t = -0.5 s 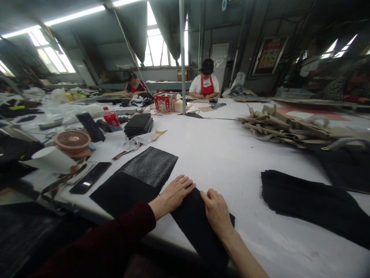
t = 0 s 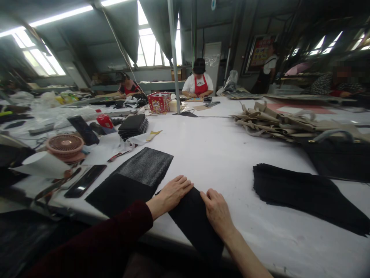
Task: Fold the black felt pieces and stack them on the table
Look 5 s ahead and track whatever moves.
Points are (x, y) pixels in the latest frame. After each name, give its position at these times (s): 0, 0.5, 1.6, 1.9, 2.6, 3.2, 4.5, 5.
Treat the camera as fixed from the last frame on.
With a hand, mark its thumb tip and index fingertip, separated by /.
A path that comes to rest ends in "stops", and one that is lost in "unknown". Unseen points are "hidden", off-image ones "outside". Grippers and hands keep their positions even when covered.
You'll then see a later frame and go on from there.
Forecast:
black felt piece: (194, 219) (193, 216) (196, 218) (196, 218) (196, 217) (197, 217) (194, 217) (192, 200)
left hand: (185, 193)/(195, 186) (188, 196)/(201, 191) (200, 205)/(214, 201) (204, 209)/(217, 204) (206, 214)/(223, 209) (205, 214)/(223, 209) (207, 216)/(223, 209) (193, 193)/(190, 191)
right hand: (207, 199)/(200, 195) (215, 206)/(207, 199) (225, 214)/(216, 207) (227, 216)/(218, 208) (232, 220)/(224, 211) (235, 225)/(226, 210) (233, 226)/(225, 210) unknown

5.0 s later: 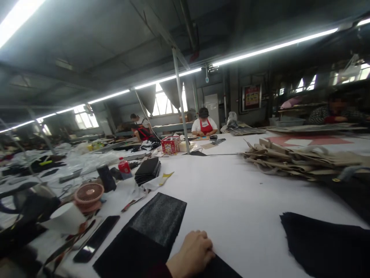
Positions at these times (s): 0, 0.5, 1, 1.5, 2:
black felt piece: (215, 269) outside outside outside outside
left hand: (215, 258)/(211, 253) (224, 277)/(222, 272) outside (357, 263)/(355, 264) (327, 234)/(326, 237)

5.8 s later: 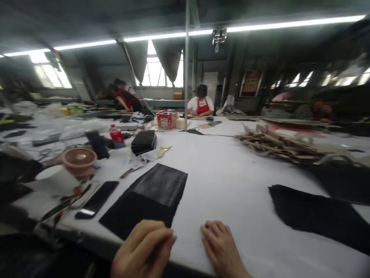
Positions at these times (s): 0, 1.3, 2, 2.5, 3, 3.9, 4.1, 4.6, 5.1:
black felt piece: (136, 214) (131, 217) (130, 215) (133, 212) (137, 207) (234, 239) (229, 237) (219, 226) (214, 214)
left hand: (166, 243)/(166, 233) (155, 212)/(160, 214) (160, 213)/(162, 215) unknown
right hand: (206, 237)/(199, 231) (172, 219)/(162, 215) (172, 218)/(164, 217) (172, 217)/(165, 218) (191, 199)/(181, 204) (219, 208)/(216, 205) (217, 207)/(214, 207) (217, 205)/(212, 200) (216, 206)/(210, 200)

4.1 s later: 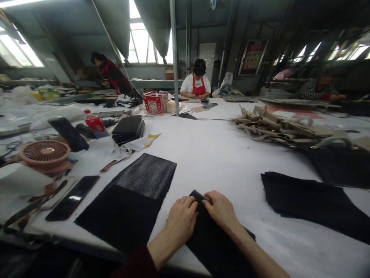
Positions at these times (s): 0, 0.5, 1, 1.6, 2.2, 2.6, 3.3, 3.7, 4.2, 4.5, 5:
black felt piece: (215, 241) (206, 231) (201, 222) (199, 219) (198, 220) (199, 220) (205, 233) (206, 235) (210, 236) (209, 237) (209, 240)
left hand: (196, 214)/(201, 207) (196, 203)/(201, 199) (195, 199)/(202, 190) (195, 199)/(201, 190) (194, 200)/(201, 190) (194, 200)/(201, 190) (192, 200)/(199, 191) (192, 199)/(200, 190) (192, 201)/(203, 191) (194, 202)/(204, 192) (198, 206)/(209, 198)
right hand: (206, 200)/(204, 200) (207, 198)/(202, 192) (205, 200)/(200, 193) (204, 200)/(199, 193) (205, 201)/(198, 194) (205, 201)/(198, 195) (205, 200)/(199, 194) (206, 200)/(200, 196) (211, 205)/(205, 201) (214, 208)/(208, 204) (226, 221)/(217, 215)

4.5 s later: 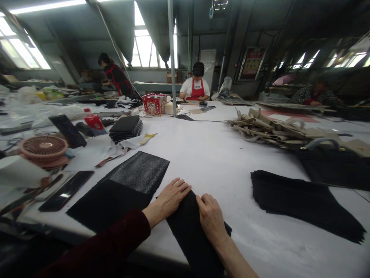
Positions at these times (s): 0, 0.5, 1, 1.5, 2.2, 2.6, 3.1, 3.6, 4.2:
left hand: (182, 196)/(193, 188) (186, 200)/(197, 193) (190, 204)/(201, 198) (195, 208)/(206, 204) (199, 217)/(216, 214) (204, 222)/(218, 219) (205, 225)/(225, 224) (206, 227)/(225, 223) (193, 218)/(211, 213)
right hand: (201, 203)/(196, 199) (211, 214)/(203, 209) (218, 223)/(211, 217) (224, 230)/(217, 223) (230, 236)/(222, 228) (234, 241)/(225, 233) (236, 245)/(229, 236) (232, 240)/(223, 225) (229, 239)/(219, 217)

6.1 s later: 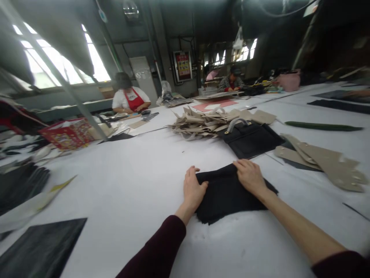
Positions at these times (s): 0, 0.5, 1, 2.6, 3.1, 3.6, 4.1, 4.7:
black felt piece: (228, 193) (237, 182) stops
left hand: (205, 182)/(200, 172) outside outside unknown

